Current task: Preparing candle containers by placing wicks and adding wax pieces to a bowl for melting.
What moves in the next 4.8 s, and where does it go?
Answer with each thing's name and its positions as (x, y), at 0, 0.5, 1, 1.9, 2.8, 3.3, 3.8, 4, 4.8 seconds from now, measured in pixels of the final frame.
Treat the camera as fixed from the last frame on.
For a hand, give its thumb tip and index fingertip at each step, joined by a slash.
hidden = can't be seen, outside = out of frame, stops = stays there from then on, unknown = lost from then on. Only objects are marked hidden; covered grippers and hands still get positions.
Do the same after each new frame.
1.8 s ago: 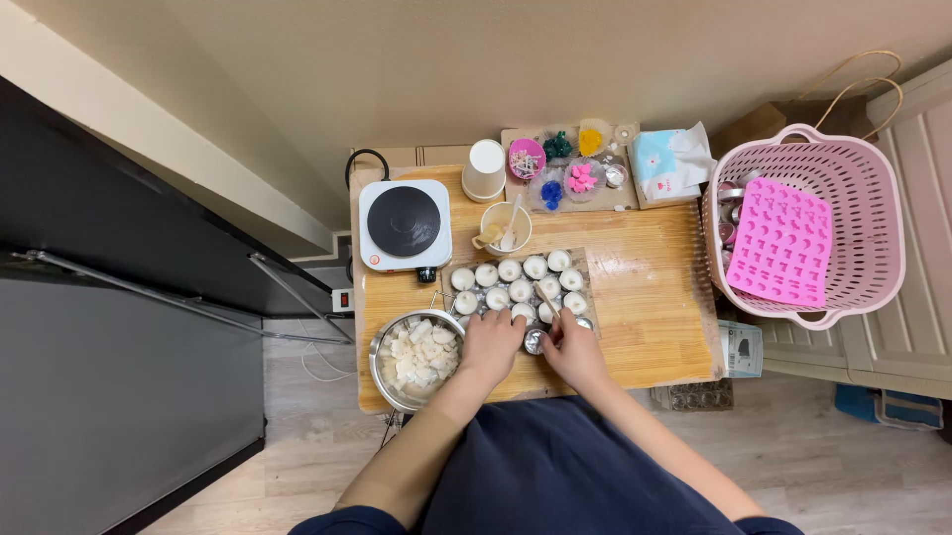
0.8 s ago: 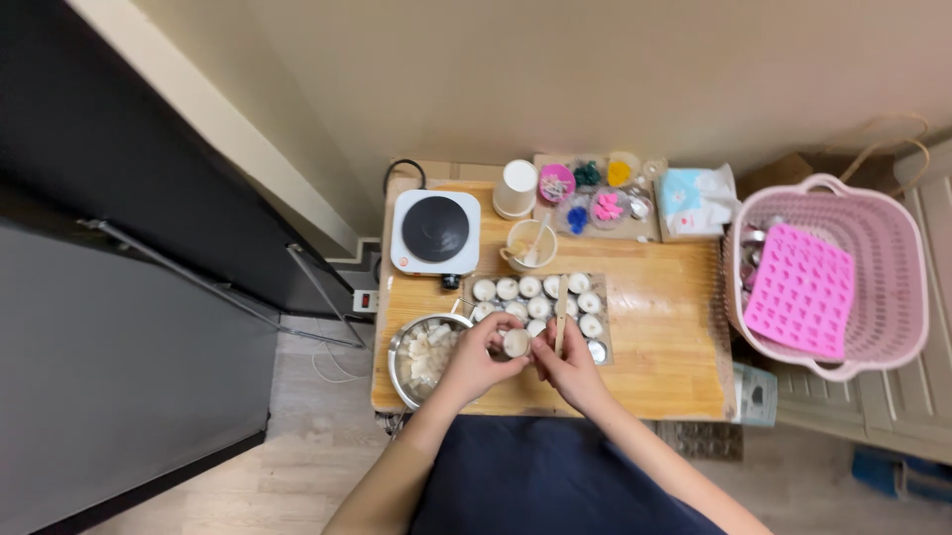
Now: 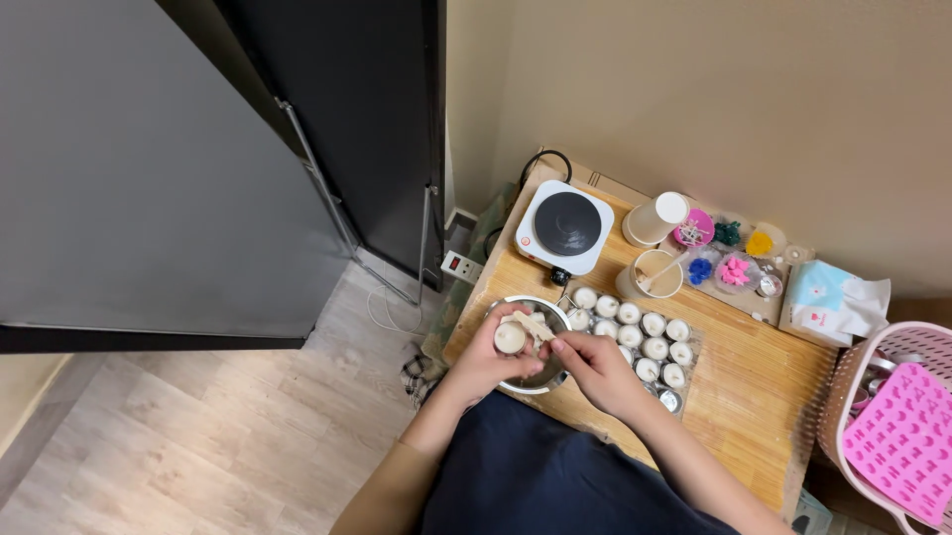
wooden craft stick: (537, 330) (531, 338) (531, 351) (528, 353) (527, 355) (533, 351) (553, 347) (534, 342) (535, 341)
left hand: (535, 365)/(529, 314) (521, 349)/(521, 322) (523, 356)/(524, 341) (523, 356)/(525, 349) (535, 360)/(526, 352) (525, 372)/(532, 355) (510, 357)/(512, 335) (508, 355)/(509, 329) (514, 360)/(520, 343)
right hand: (556, 343)/(547, 357) (556, 350)/(554, 345) (545, 360)/(547, 359) (538, 359)/(541, 366) (534, 363)/(531, 366) (536, 359)/(531, 360) (550, 351)/(547, 349) (552, 351)/(551, 339) (557, 355)/(555, 345)

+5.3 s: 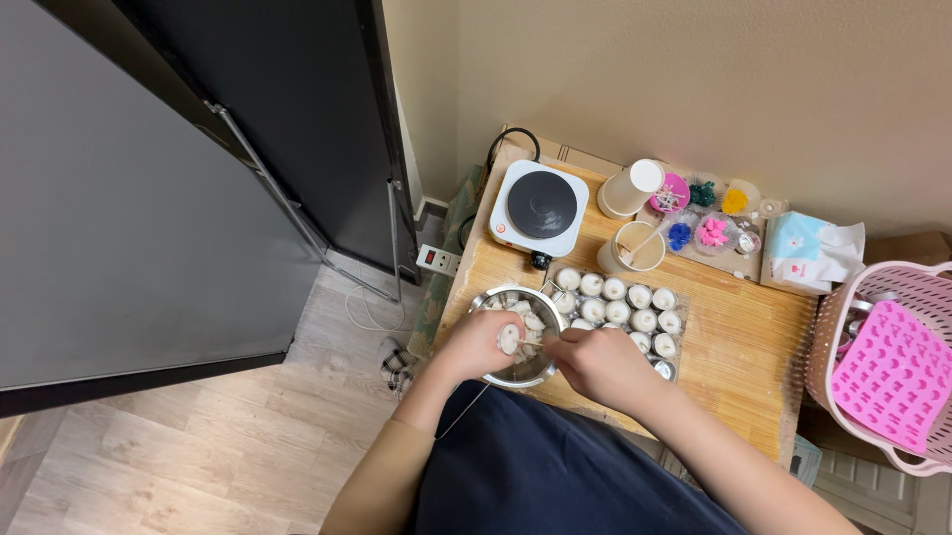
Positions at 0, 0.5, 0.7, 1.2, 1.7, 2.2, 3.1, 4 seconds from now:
left hand: (514, 352)/(520, 338) (511, 356)/(519, 343) (510, 360)/(520, 346) (511, 366)/(522, 348) (528, 357)/(519, 335) (502, 352)/(501, 320) (525, 364)/(513, 322) (502, 354)/(509, 317)
right hand: (556, 362)/(547, 344) (549, 368)/(541, 359) (548, 369)/(541, 360) (538, 359)/(535, 358) (531, 354)/(523, 360) (551, 348)/(545, 337) (543, 356)/(533, 369) (540, 342)/(540, 332)

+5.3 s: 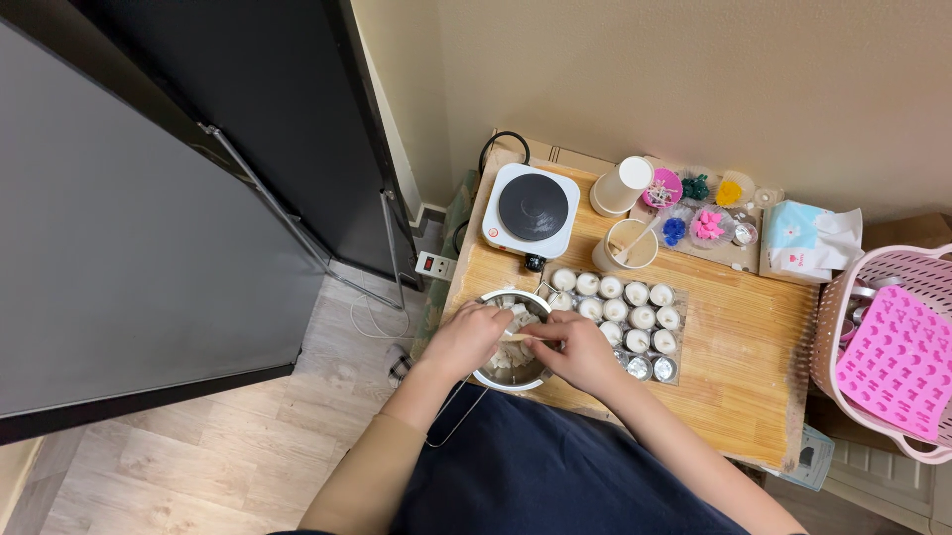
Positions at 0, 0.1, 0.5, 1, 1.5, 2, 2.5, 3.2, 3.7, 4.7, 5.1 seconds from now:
wooden craft stick: (516, 337) (516, 338) (511, 339) (513, 341) (520, 332) (521, 333) (542, 333) (544, 346) (594, 341) (594, 351) (677, 343)
tealight candle in clear cup: hidden hidden hidden hidden hidden hidden (497, 320) (496, 318) (568, 351) (588, 361) (588, 361)
left hand: (491, 340)/(504, 325) (493, 341)/(504, 326) (493, 352)/(503, 323) (494, 347)/(505, 327) (497, 339)/(506, 327) (492, 327)/(499, 321) (512, 343)/(514, 302) (514, 337)/(509, 301) (582, 376)/(581, 333) (557, 352)/(564, 325) (555, 352)/(561, 326)
right hand: (530, 345)/(522, 333) (530, 346)/(524, 334) (528, 348)/(518, 333) (531, 352)/(523, 336) (531, 344)/(530, 333) (536, 344)/(536, 332) (556, 338)/(570, 342) (564, 362)/(574, 365) (586, 352)/(579, 354) (595, 361)/(606, 373) (651, 351)/(666, 357)

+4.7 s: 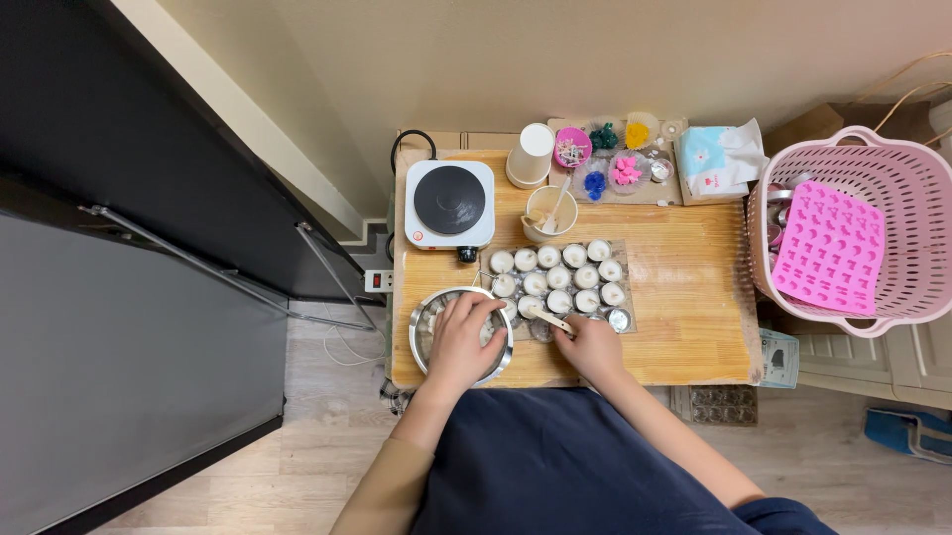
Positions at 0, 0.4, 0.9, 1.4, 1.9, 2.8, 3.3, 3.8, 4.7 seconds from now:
wooden craft stick: (550, 318) (623, 287) (623, 291) (620, 295) (534, 326) (461, 357) stops
white tealight candle: (613, 294) (610, 296) (613, 299) (615, 299) (525, 330) (436, 348) (448, 343) stops
left hand: (504, 333)/(502, 306) (501, 333)/(499, 307) (502, 332)/(501, 306) (496, 331)/(494, 305) (517, 353)/(530, 320) (417, 317)/(453, 344) (435, 317)/(458, 333) (434, 319)/(450, 327) (441, 320)/(453, 334)
right hand: (553, 328)/(568, 335) (601, 302)/(618, 303) (601, 312)/(624, 293) (607, 312)/(627, 293) (532, 347)/(531, 310) (482, 362)/(489, 365) (477, 361)/(481, 360) (475, 362)/(478, 361) (471, 364)/(482, 370)

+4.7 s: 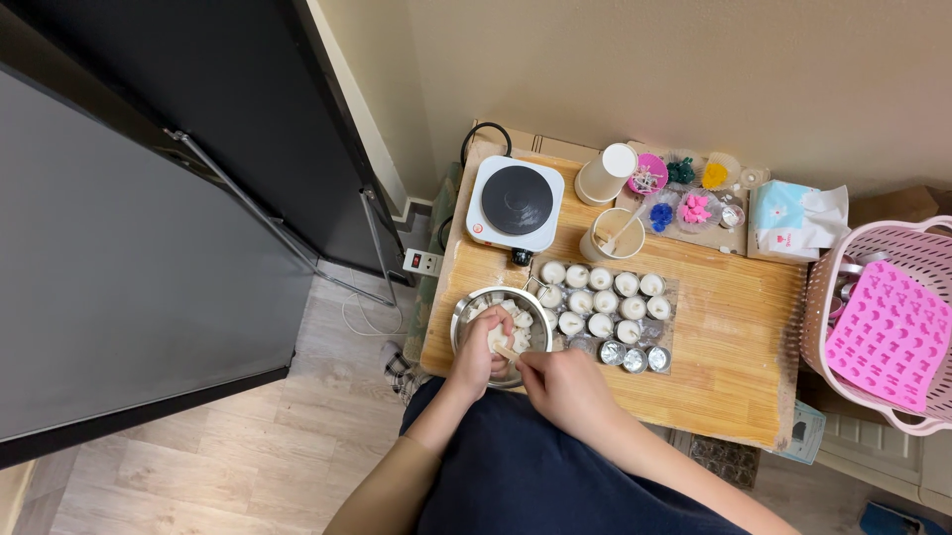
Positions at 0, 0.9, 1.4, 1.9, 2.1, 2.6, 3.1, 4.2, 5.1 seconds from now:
wooden craft stick: (509, 354) (507, 354) (503, 351) (501, 353) (501, 351) (498, 350) (505, 347) (523, 337) (511, 351)
right hand: (519, 368)/(527, 376) (517, 362)/(514, 365) (511, 361)/(508, 366) (507, 358)/(507, 365) (509, 354)/(507, 363) (510, 354)/(504, 368) (517, 349)/(509, 365) (543, 348)/(542, 344) (530, 363)/(529, 359)

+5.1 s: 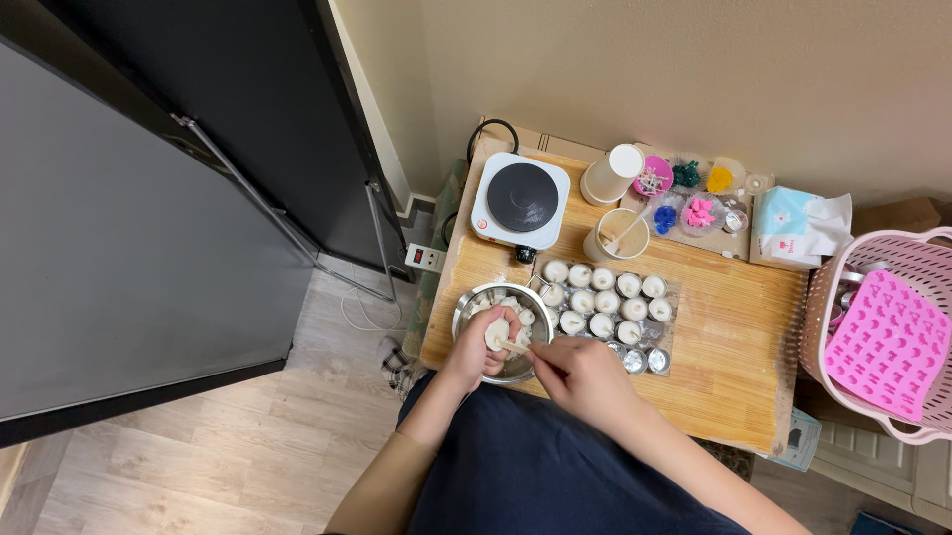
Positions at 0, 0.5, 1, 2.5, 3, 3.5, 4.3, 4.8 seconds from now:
left hand: (494, 307)/(507, 336) (498, 304)/(507, 326) (496, 306)/(504, 329) (489, 313)/(498, 334) (491, 315)/(499, 336) (486, 314)/(497, 331) (476, 310)/(494, 325) (474, 312)/(495, 328)
right hand: (533, 360)/(532, 356) (528, 355)/(539, 361) (524, 358)/(527, 359) (515, 355)/(519, 361) (515, 354)/(516, 357) (513, 352)/(512, 350) (516, 352)/(507, 360) (514, 355)/(505, 364)

